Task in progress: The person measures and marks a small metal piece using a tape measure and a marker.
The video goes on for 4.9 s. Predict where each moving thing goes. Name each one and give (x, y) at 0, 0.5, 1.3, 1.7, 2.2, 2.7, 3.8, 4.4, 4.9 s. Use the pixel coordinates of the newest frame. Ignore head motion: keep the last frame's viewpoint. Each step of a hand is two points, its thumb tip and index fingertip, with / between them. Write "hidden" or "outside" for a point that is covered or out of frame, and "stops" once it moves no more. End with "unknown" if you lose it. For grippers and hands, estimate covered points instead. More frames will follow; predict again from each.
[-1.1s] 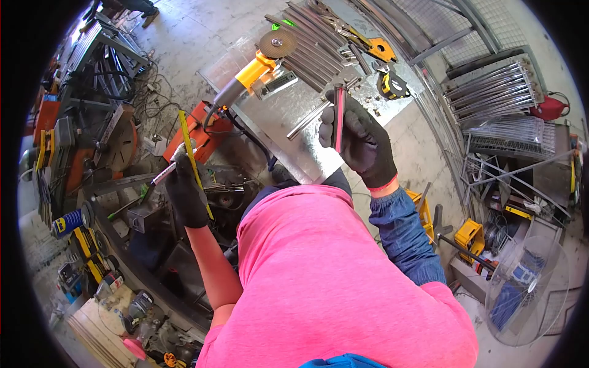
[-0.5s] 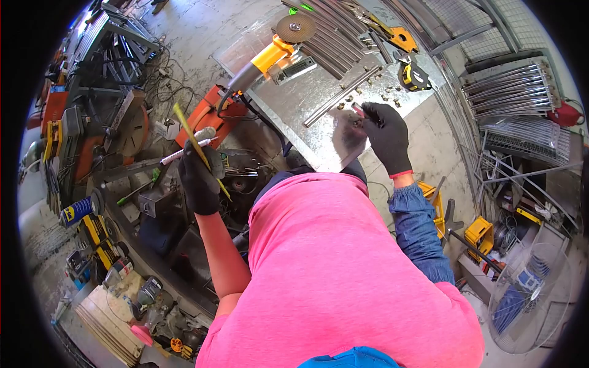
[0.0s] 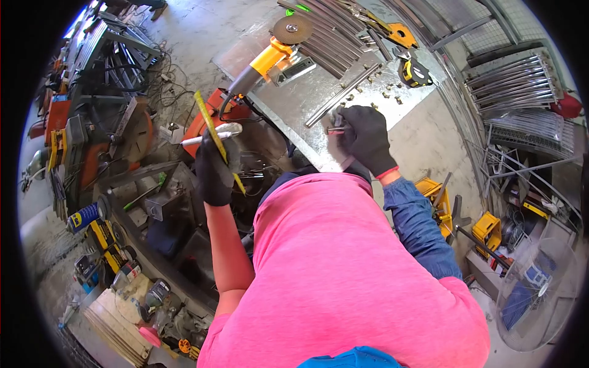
short metal tube: (339, 131) (343, 135) (343, 135) (343, 135) (343, 135) (343, 135) (343, 135) (347, 128) (373, 101)
white marker: (204, 138) (250, 101) (292, 90) (378, 78) (403, 80) stops
yellow ruler: (218, 142) (263, 116) (345, 97) (324, 107) (357, 80) (455, 40) (425, 38) stops
left hand: (204, 135)/(231, 128) (252, 91)/(273, 115) (318, 94)/(322, 116) (302, 92)/(309, 112) (308, 91)/(314, 81) (423, 26)/(420, 25) (340, 147)/(335, 123) (340, 138)/(332, 133) (385, 126)/(370, 120)
right hand: (346, 129)/(342, 119) (340, 112)/(336, 102) (335, 113)/(333, 105) (393, 103)/(391, 95) (410, 92)/(433, 88) (403, 89)/(428, 89) (399, 86)/(423, 88) (421, 113)/(432, 110) (397, 104)/(380, 98)

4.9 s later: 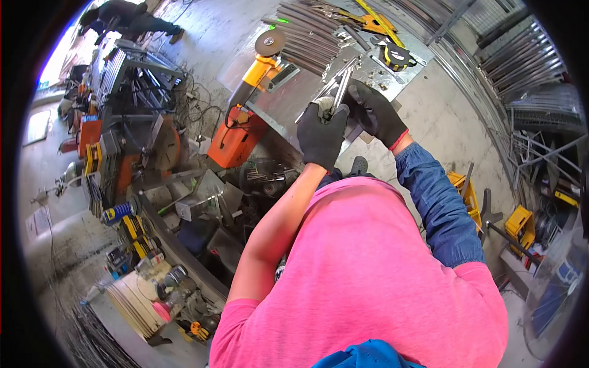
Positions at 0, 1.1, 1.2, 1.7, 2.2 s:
short metal tube: (341, 90) (319, 61) stops
left hand: (345, 108)/(334, 107) (310, 127)/(314, 133) stops
right hand: (358, 87)/(343, 85) (328, 54)/(311, 55) stops

